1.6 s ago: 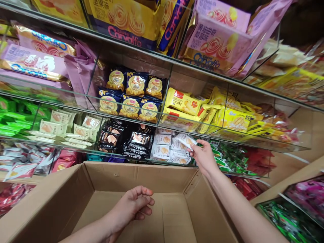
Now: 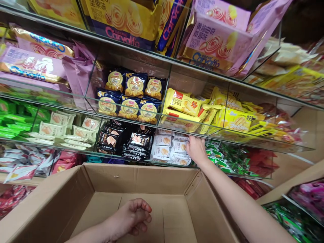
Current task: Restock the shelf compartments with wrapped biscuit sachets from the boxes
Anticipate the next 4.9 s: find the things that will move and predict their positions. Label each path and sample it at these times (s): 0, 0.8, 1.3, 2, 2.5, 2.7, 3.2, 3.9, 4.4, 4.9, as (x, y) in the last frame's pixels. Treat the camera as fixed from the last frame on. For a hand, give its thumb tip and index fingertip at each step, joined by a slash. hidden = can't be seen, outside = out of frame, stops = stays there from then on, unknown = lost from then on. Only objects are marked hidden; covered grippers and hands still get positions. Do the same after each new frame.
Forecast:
white biscuit sachet: (182, 145) (185, 141) (154, 178) (149, 184) (183, 140) (183, 139) (182, 144) (179, 148) stops
left hand: (151, 212)/(149, 212) (150, 212)/(148, 213) (149, 181)/(157, 178) (152, 197)/(157, 186) (151, 197)/(153, 194) (151, 198)/(153, 198) (151, 203)/(152, 203) (151, 209)/(151, 209) outside/(149, 241) outside/(140, 225)
right hand: (189, 142)/(187, 136) (193, 143)/(190, 140) (168, 193)/(160, 187) (169, 193)/(162, 189) (192, 147)/(190, 143) (191, 143)/(189, 143) (192, 150)/(190, 150) (183, 150)/(181, 146) (156, 228)/(157, 222) outside/(140, 237)

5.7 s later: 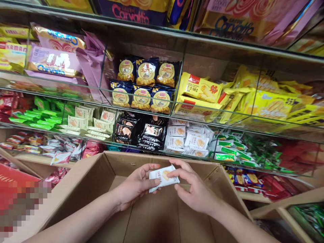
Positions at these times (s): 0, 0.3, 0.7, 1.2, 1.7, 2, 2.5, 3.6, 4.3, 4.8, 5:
white biscuit sachet: (164, 178) (164, 174) (169, 170) (196, 126) (193, 126) (195, 130) (197, 136) stops
white biscuit sachet: hidden hidden hidden hidden hidden hidden hidden hidden (168, 186) (160, 200) (159, 206)
white biscuit sachet: hidden hidden hidden hidden hidden hidden hidden hidden outside (184, 221) (175, 212)
left hand: (161, 180)/(160, 167) (161, 178)/(159, 165) (159, 168)/(159, 165) (164, 180)/(163, 179) (165, 184)/(164, 184) (165, 188)/(164, 187) (166, 190)/(164, 189) (169, 205)/(166, 203) (168, 190)/(164, 175) (158, 198)/(162, 196) (168, 191)/(167, 196)
right hand: (178, 185)/(169, 177) (174, 175)/(173, 163) (179, 174)/(172, 167) (206, 132)/(202, 128) (204, 131)/(197, 126) (205, 132)/(197, 125) (194, 154)/(191, 143) outside (191, 202)/(183, 195) outside (183, 215)/(180, 208)

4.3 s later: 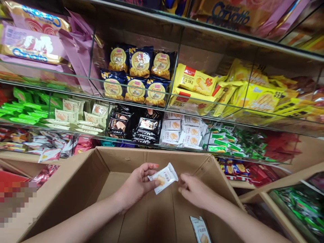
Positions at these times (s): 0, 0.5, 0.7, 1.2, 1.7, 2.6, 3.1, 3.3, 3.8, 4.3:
white biscuit sachet: (164, 178) (155, 192) (154, 197) (159, 208) (154, 225) (161, 197) (161, 200) (161, 199) (159, 204) (159, 206)
white biscuit sachet: (201, 231) (179, 210) (170, 202) (176, 183) (171, 201) (166, 172) (172, 172) (193, 133) (189, 121) (188, 122)
left hand: (163, 182)/(159, 168) (154, 190)/(157, 187) (163, 182)/(162, 187) (170, 185)/(168, 199) (171, 205)/(171, 213) (164, 174)/(168, 187) (166, 175)/(172, 185) (167, 177)/(171, 182) (168, 184)/(170, 190) (167, 187)/(169, 194)
right hand: (185, 192)/(178, 186) (176, 242)/(191, 229) (178, 204)/(175, 198) (182, 171)/(182, 173) (172, 200)/(173, 187) (178, 182)/(175, 176) (187, 182)/(177, 169) (199, 144)/(195, 133) (199, 124)/(192, 119) (190, 123)/(190, 120)

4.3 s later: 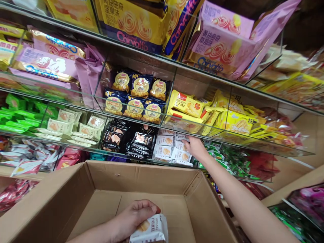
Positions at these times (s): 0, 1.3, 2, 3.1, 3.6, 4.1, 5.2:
white biscuit sachet: (149, 229) (149, 223) (154, 193) (158, 186) (155, 185) (154, 184) (158, 184)
white biscuit sachet: (181, 139) (182, 139) (183, 147) stops
left hand: (159, 207)/(160, 215) (155, 200)/(155, 214) (152, 193)/(151, 182) (154, 189)/(155, 188) (150, 190)/(150, 183) (146, 181)/(146, 182) (149, 185)/(151, 177)
right hand: (183, 140)/(183, 137) (189, 145)/(187, 138) (156, 188)/(155, 184) (165, 181)/(165, 184) (164, 186)/(168, 188) (171, 184)/(168, 178) (174, 188)/(172, 185)

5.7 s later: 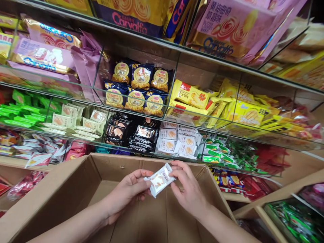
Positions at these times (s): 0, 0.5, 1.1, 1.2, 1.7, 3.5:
white biscuit sachet: (160, 180) (150, 180) (186, 134) (188, 131) (194, 134) hidden
left hand: (152, 179)/(153, 177) (159, 190)/(158, 181) (187, 135)/(186, 138) (191, 129)/(191, 131) (195, 126)/(198, 130) unknown
right hand: (176, 182)/(169, 178) (161, 198)/(156, 192) (200, 176)/(195, 169) (203, 181)/(198, 177) (206, 182)/(202, 182) unknown

